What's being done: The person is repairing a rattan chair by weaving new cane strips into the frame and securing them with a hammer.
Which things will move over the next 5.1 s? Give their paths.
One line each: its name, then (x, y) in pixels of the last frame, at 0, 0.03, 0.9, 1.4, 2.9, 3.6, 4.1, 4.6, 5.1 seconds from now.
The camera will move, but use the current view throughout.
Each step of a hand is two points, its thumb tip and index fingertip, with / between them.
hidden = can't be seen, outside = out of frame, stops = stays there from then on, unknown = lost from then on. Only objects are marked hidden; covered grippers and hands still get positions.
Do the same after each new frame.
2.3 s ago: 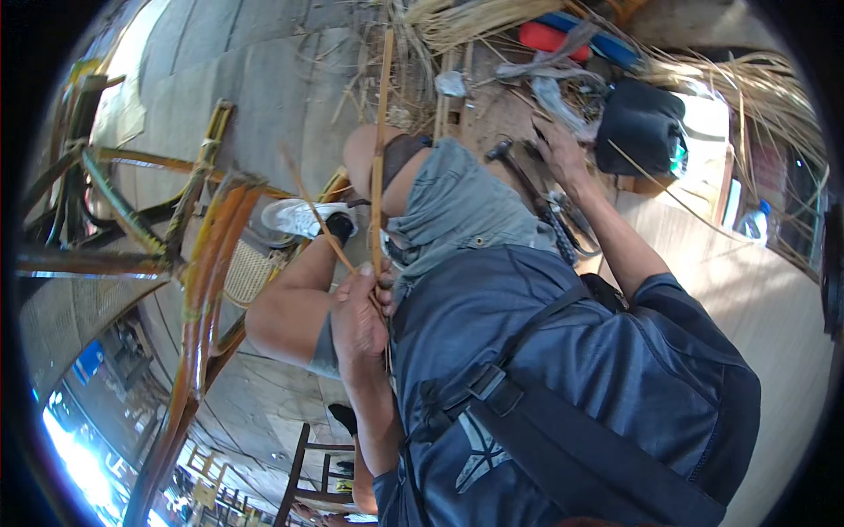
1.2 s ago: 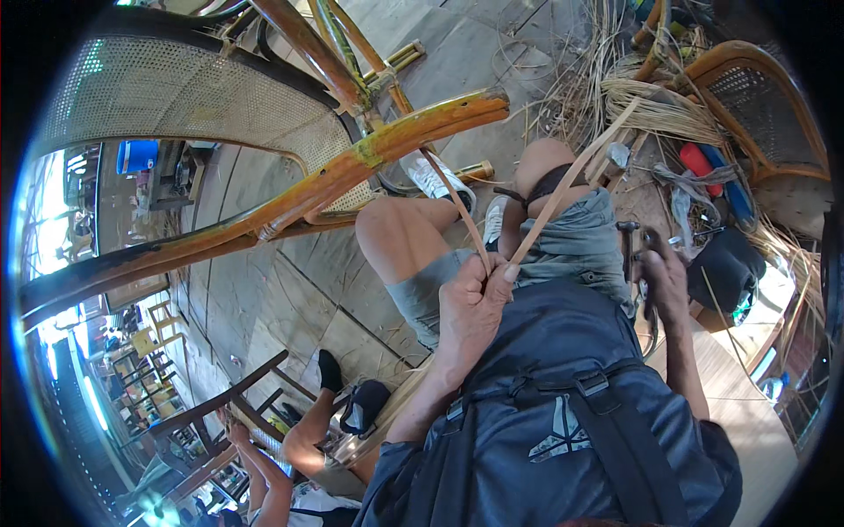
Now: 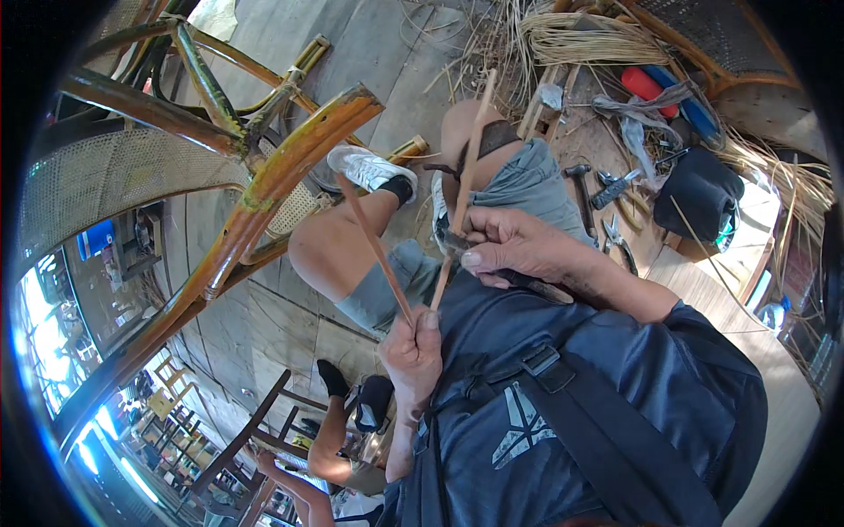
thin rattan cane strip: (458, 224) (451, 224) (447, 230) (439, 272) (441, 244) (465, 205) (478, 201) (462, 209) (397, 210)
dark-handled knife: (501, 270) (500, 277) (487, 286) (514, 219) (487, 296) (517, 175) (504, 147) (567, 124) (469, 183)
left hand: (428, 315)/(429, 313) (427, 311)/(428, 308) (430, 313)/(427, 311) (398, 350)/(404, 346) (424, 325)/(427, 322) (452, 239)/(454, 248) (467, 228)/(461, 247) (444, 263)/(448, 255) (402, 247)/(417, 254)
right hand: (467, 259)/(460, 256) (462, 270)/(456, 263) (453, 278)/(445, 271) (475, 181)/(475, 187) (448, 289)/(444, 279) (503, 194)/(503, 165) (493, 144)/(502, 139) (527, 73)/(538, 70) (427, 164)/(422, 172)

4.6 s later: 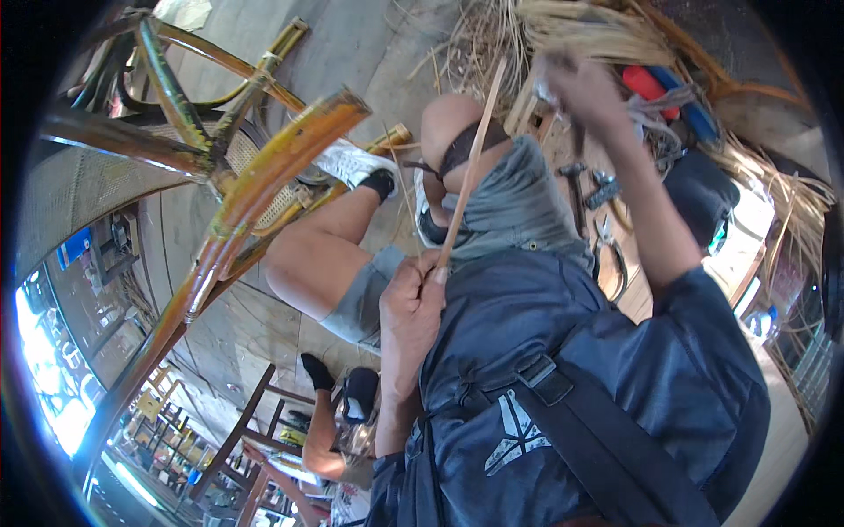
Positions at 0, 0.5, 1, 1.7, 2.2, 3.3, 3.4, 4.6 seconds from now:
thin rattan cane strip: (459, 213) (390, 222) (405, 211) (425, 222) (434, 239) (465, 239) (460, 230) (450, 211)
dark-handled knife: (575, 125) (455, 235) (450, 275) (439, 322) (463, 262) (474, 243) (466, 252) (609, 196)
left hand: (439, 273)/(443, 262) (396, 262)/(411, 268) (398, 280)/(419, 266) (403, 259)/(419, 261) (419, 272)/(431, 284) (437, 294)/(458, 310) (436, 294)/(457, 312) (417, 289)/(426, 287)
right hand: (536, 67)/(546, 62) (428, 178)/(421, 184) (435, 198)/(429, 215) (457, 248)/(414, 220) (492, 168)/(453, 154) (477, 258)/(452, 207) (484, 239)/(459, 193) (604, 191)/(612, 170)

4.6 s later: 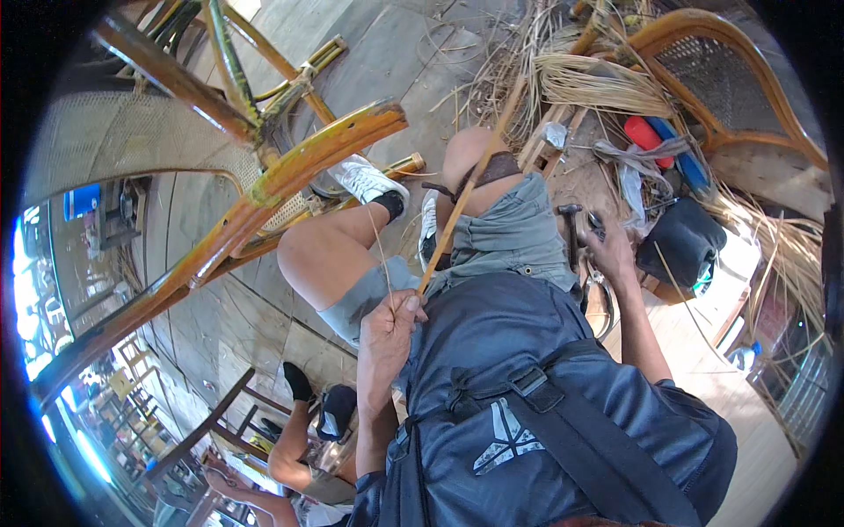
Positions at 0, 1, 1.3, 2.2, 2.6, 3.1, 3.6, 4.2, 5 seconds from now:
thin rattan cane strip: (448, 231) (465, 228) (456, 233) (490, 218) (489, 245) (493, 266) (480, 301) (492, 263) (498, 261)
dark-handled knife: (595, 231) (621, 267) (621, 267) (621, 267) (621, 267) (621, 267) hidden hidden hidden
small gray strip of staples: hidden hidden hidden hidden (596, 231) (618, 217) (542, 232) (499, 195) (488, 191)
left hand: (411, 298)/(419, 300) (467, 228)/(462, 244) (456, 238)/(455, 245) (483, 222)/(475, 225) (498, 217)/(491, 213) (517, 207)/(514, 197) (539, 237)/(532, 221) (491, 202)/(502, 195) (478, 184)/(486, 187)
right hand: (592, 228)/(600, 209) (476, 212)/(474, 211) (467, 213)/(460, 214) (609, 228)/(610, 222) (596, 237)/(607, 229) (614, 225)/(619, 213) (600, 245)/(598, 237) (610, 292)/(614, 283) (604, 259)/(605, 247)

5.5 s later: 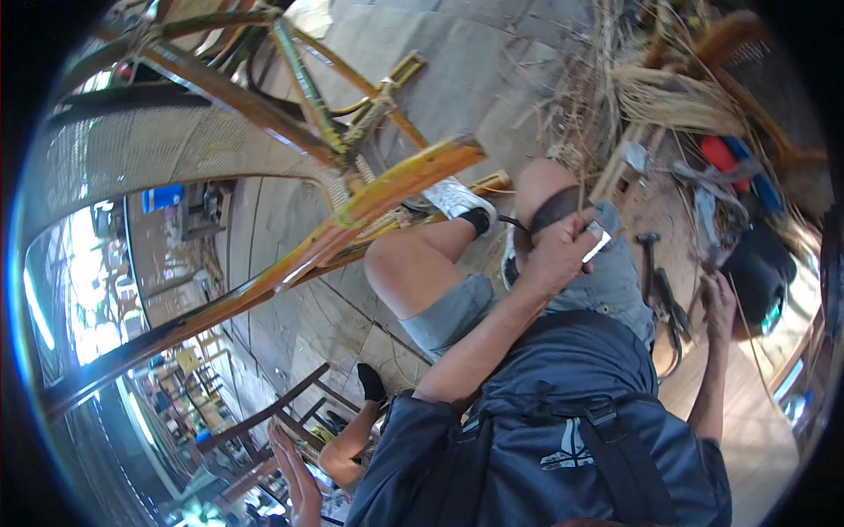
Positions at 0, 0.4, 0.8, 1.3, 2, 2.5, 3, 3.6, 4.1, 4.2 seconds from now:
thin rattan cane strip: (580, 204) (583, 181) (550, 277) (542, 292) (584, 238) (596, 189) (551, 276) (546, 289) stops
small gray strip of staples: (596, 241) (603, 219) (586, 215) (590, 217) (583, 192) (606, 227) (582, 201) (591, 211) (592, 199) (598, 201)
pincers with tan handles: hidden (677, 289) (633, 245) (632, 235) (629, 276) (638, 260) (632, 244) (628, 240) (629, 242) (634, 244)
left hand: (602, 229)/(606, 223) (602, 216)/(604, 215) (586, 200)/(588, 209) (593, 192)/(596, 205) (586, 186)/(589, 195) (607, 205)/(614, 219) (584, 185)/(587, 198) (596, 191)/(598, 205) stops
right hand: (712, 280)/(707, 279) (713, 260)/(669, 239) (646, 275)/(639, 248) (648, 266)/(639, 228) (624, 296)/(638, 282) (632, 284)/(626, 265) (643, 270)/(638, 242) stops

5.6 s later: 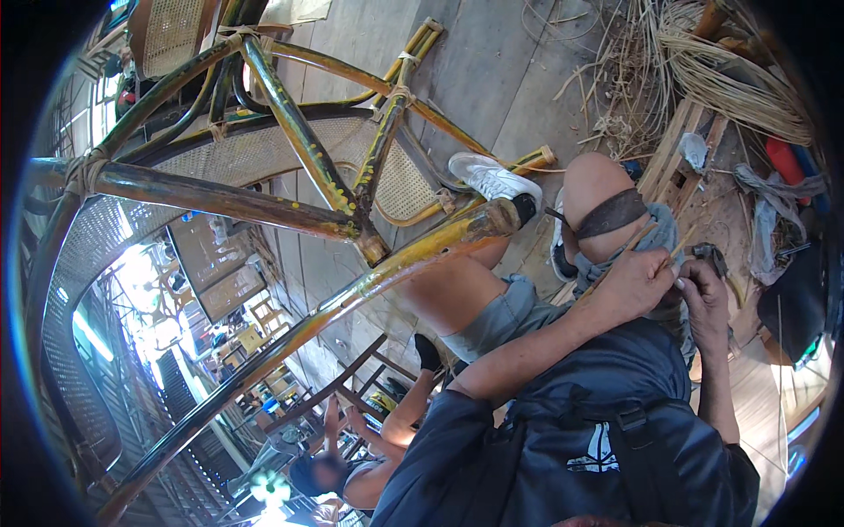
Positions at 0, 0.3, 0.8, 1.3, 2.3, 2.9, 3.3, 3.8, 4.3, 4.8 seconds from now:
thin rattan cane strip: (620, 257) (613, 265) (635, 254) (640, 279) (456, 424) (472, 388) (458, 356) (447, 355) (471, 372) (568, 346)
dark-handled knife: hidden hidden (726, 282) (713, 300) hidden hidden hidden hidden hidden hidden
small gray strip of staples: (678, 267) (675, 280) (702, 271) (731, 261) (546, 404) (496, 402) (475, 401) (457, 399) hidden hidden
left hand: (675, 271)/(665, 278) (676, 276)/(670, 279) (724, 238)/(714, 232) (726, 252)/(725, 231) (544, 418)/(571, 409) (359, 338)/(358, 327) (451, 360)/(459, 354) (460, 401)/(460, 393) (435, 431)/(441, 422) (499, 405)/(507, 401)
right hand: (682, 285)/(682, 279) (691, 288)/(694, 281) (736, 293)/(734, 280) (747, 273)/(752, 258) (588, 323)/(595, 318) (458, 357)/(454, 324) (428, 323)/(426, 285) (421, 309)/(418, 302) (520, 281)/(504, 250) (575, 255)/(567, 261)

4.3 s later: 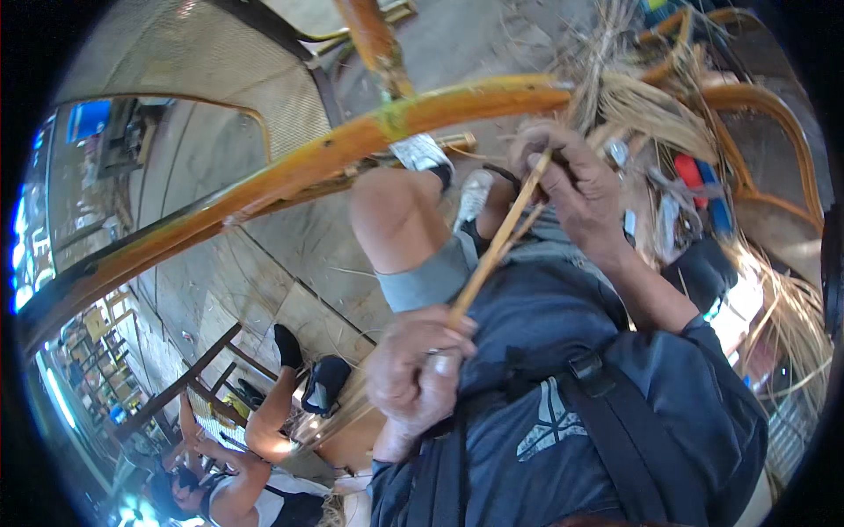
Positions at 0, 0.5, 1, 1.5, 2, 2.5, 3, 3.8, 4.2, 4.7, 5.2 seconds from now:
thin rattan cane strip: (491, 257) (546, 264) (487, 178) (466, 185) (456, 160) (488, 203) (500, 188) (501, 198) (497, 196) (486, 192) (478, 194)
small gray strip of staples: hidden hidden hidden (492, 260) (478, 226) hidden hidden hidden hidden hidden hidden
left hand: (442, 352)/(446, 338) (502, 318)/(502, 318) (511, 253)/(528, 245) (497, 263)/(517, 247) (487, 226)/(503, 205) (300, 190)/(296, 168) (366, 80)/(366, 67) (398, 76)/(397, 69) (379, 75)/(382, 74) (366, 68)/(371, 72) (382, 81)/(383, 78)
right hand: (538, 168)/(529, 137) (534, 195)/(522, 202) (495, 125)/(479, 83) (461, 160)/(432, 115) (446, 139)/(423, 106) (448, 136)/(426, 101) (450, 131)/(429, 98) (449, 137)/(428, 100) (450, 135)/(428, 98) (444, 145)/(418, 101) (435, 152)/(418, 100)

